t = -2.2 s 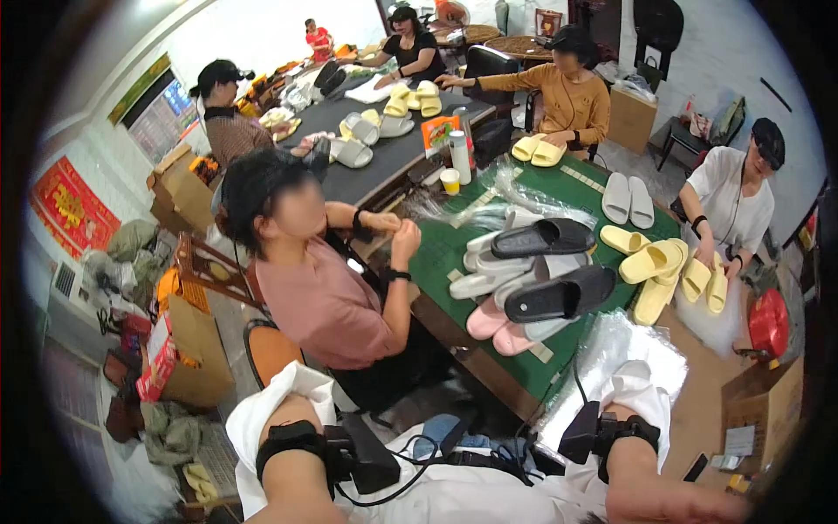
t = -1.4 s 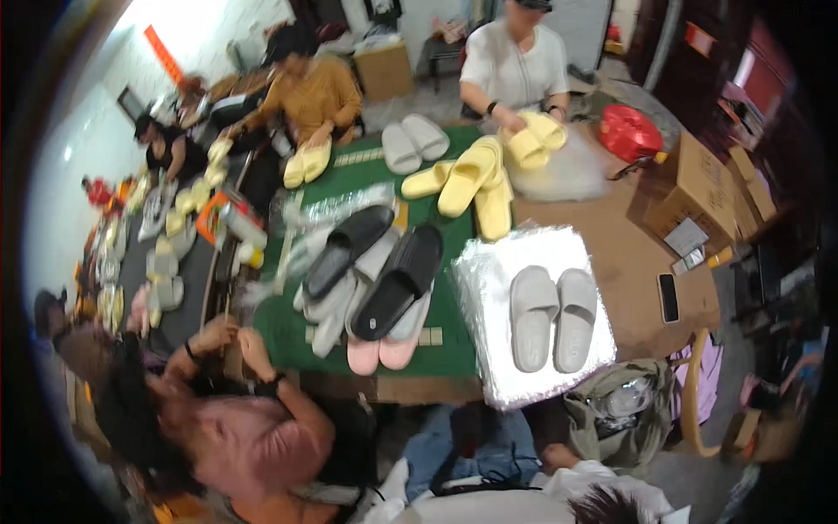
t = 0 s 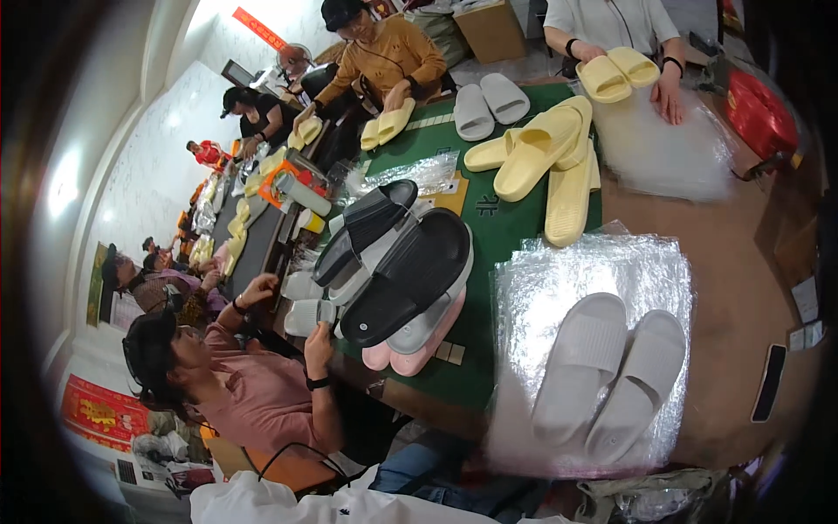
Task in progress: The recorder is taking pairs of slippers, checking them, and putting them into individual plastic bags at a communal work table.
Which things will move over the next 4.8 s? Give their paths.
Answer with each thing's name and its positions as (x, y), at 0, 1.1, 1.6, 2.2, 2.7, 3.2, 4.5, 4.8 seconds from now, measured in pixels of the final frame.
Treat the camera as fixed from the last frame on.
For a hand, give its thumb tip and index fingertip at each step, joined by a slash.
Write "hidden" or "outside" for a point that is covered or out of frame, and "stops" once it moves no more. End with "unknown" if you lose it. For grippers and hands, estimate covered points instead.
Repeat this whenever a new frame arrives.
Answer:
pair of grey slippers: (609, 375) (609, 375) (609, 375) (609, 375) (609, 375) (615, 363) (618, 467) (592, 471)
left hand: (381, 520)/(387, 509) (427, 461)/(443, 450) outside outside (474, 479)/(496, 483) (491, 473)/(501, 474) (546, 425)/(569, 398) (553, 409)/(567, 384)
right hand: (509, 453)/(511, 448) (508, 521)/(509, 503) unknown

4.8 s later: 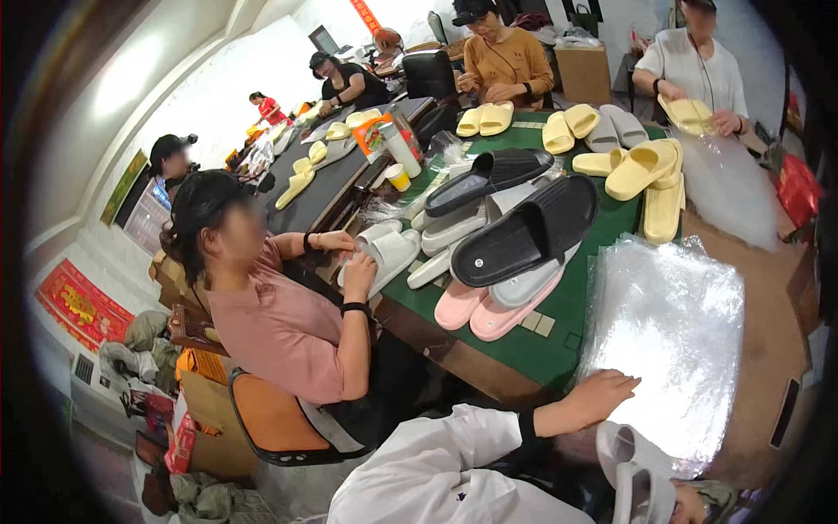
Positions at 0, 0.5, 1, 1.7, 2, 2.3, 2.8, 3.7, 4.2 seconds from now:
pair of grey slippers: (636, 477) (650, 467) (672, 393) (657, 364) (660, 359) (660, 359) (659, 368) (660, 356) (659, 351)
clear plastic bag: (661, 351) (662, 356) (654, 371) (663, 367) stops
left hand: (621, 402)/(640, 375) (638, 405)/(660, 374) (632, 455)/(664, 449) (619, 415)/(635, 384) stops
right hand: (659, 492)/(659, 469) (661, 488)/(665, 478) (645, 435)/(668, 418) (641, 415)/(671, 396) (648, 415)/(667, 397) (653, 416)/(672, 397) (652, 436)/(679, 407) (654, 432)/(672, 417) (613, 432)/(624, 417)

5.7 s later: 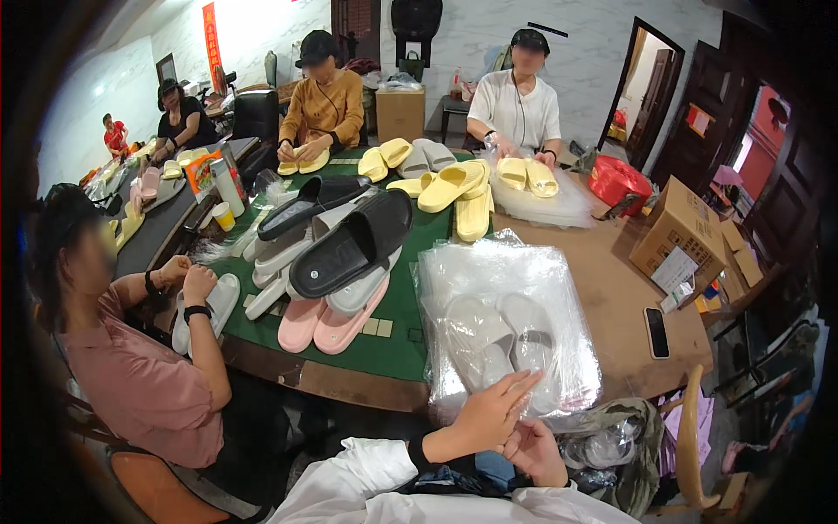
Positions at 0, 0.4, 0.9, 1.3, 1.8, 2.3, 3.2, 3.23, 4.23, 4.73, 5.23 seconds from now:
pair of grey slippers: (503, 346) (508, 348) (561, 300) (600, 277) stops
clear plastic bag: (505, 341) (509, 343) (560, 304) (602, 280) stops
olive green woven sack: (609, 448) (609, 448) (609, 448) (609, 448) (609, 448) (609, 448) (609, 448) (609, 448) (600, 469) stops
left hand: (523, 398)/(537, 370) (519, 420)/(537, 400) (448, 432)/(450, 321) (280, 499)/(295, 407) outside/(339, 468) outside unknown
right hand: (531, 411)/(494, 418) (548, 401)/(525, 403) (603, 344)/(587, 344) (631, 273)/(629, 276) (771, 411)/(773, 391) unknown

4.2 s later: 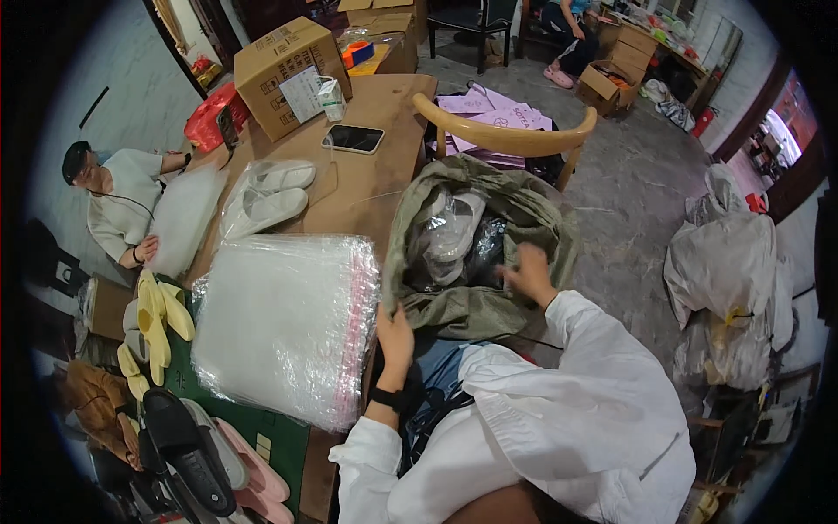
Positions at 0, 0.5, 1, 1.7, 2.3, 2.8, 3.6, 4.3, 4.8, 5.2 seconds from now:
pair of grey slippers: (270, 195) (270, 195) (270, 195) (266, 200) (475, 188) (469, 246) (485, 269) (489, 247) (472, 252) (482, 245)
clear plastic bag: (270, 195) (270, 195) (270, 195) (266, 200) (475, 188) (469, 240) (485, 269) (489, 247) (473, 252) (482, 245)
olive green woven sack: (474, 249) (472, 246) (473, 251) (426, 292) (462, 259) (445, 258) (465, 253) (448, 261) stops
left hand: (402, 304)/(398, 296) (361, 298)/(370, 286) (397, 341)/(376, 305) (408, 355)/(389, 338) (416, 332)/(402, 289) (425, 323)/(409, 288) (434, 322)/(417, 286) (434, 328)/(419, 291) (434, 329)/(417, 291) (429, 326)/(410, 288)
right hand: (505, 274)/(520, 249) (622, 159)/(626, 160) (587, 129)/(607, 115) (290, 173)/(293, 169) (525, 119)/(512, 115) (487, 171)/(498, 187) (490, 258)/(487, 253) (496, 216)/(498, 211) (460, 285)/(458, 264) (475, 282)/(474, 267)

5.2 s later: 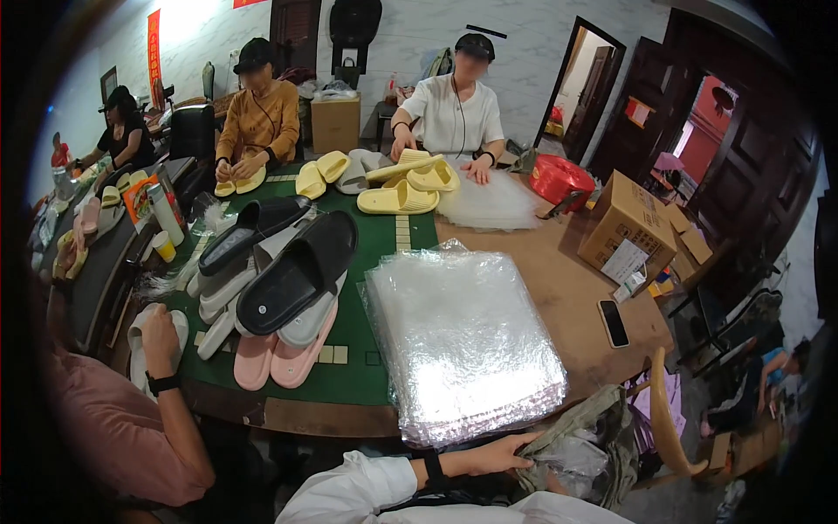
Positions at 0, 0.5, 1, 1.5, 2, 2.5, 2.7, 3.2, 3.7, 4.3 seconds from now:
olive green woven sack: (587, 451) (580, 450) (588, 443) (609, 443) (587, 432) stops
pair of black slippers: (280, 258) (280, 258) (280, 258) (280, 258) (280, 258) (280, 258) (280, 258) (303, 256) (370, 177) (350, 204)
left hand: (533, 464)/(547, 435) (538, 436)/(546, 416) (557, 430)/(567, 408) (564, 411)/(570, 390) (475, 399)/(480, 374) (322, 287)/(292, 246) (294, 259)/(262, 216) (305, 240)/(297, 230) (350, 184)/(329, 154) (291, 279)/(282, 231)
right hand: (540, 472)/(549, 464) (570, 484)/(575, 478) (611, 469)/(623, 477) (525, 463)/(536, 447) (524, 390)/(529, 386) (492, 382)/(499, 367) (462, 392)/(469, 368) (436, 414)/(440, 388) (440, 421)/(443, 392) (425, 429)/(423, 400)

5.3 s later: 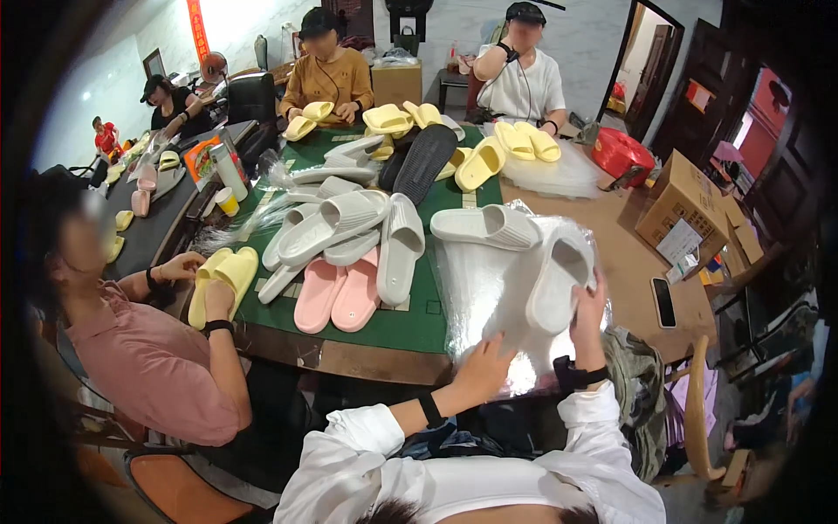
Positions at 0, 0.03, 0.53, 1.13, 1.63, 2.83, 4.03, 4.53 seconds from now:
pair of grey slippers: (526, 252) (529, 252) (534, 287) (521, 285) (505, 278) (557, 289) (557, 389) (552, 377)
left hand: (506, 367)/(517, 346) (506, 367)/(518, 345) (504, 363)/(512, 348) (507, 365)/(515, 347) (510, 363)/(514, 341) (513, 363)/(537, 352) (503, 339)/(510, 322) (501, 323)/(504, 307)
right hand: (573, 290)/(590, 268) (581, 286)/(596, 264) (575, 314)/(605, 297) (553, 325)/(584, 319) (498, 278)/(512, 259) (540, 270)/(555, 270) (587, 435)/(568, 404) (573, 406)/(560, 384)

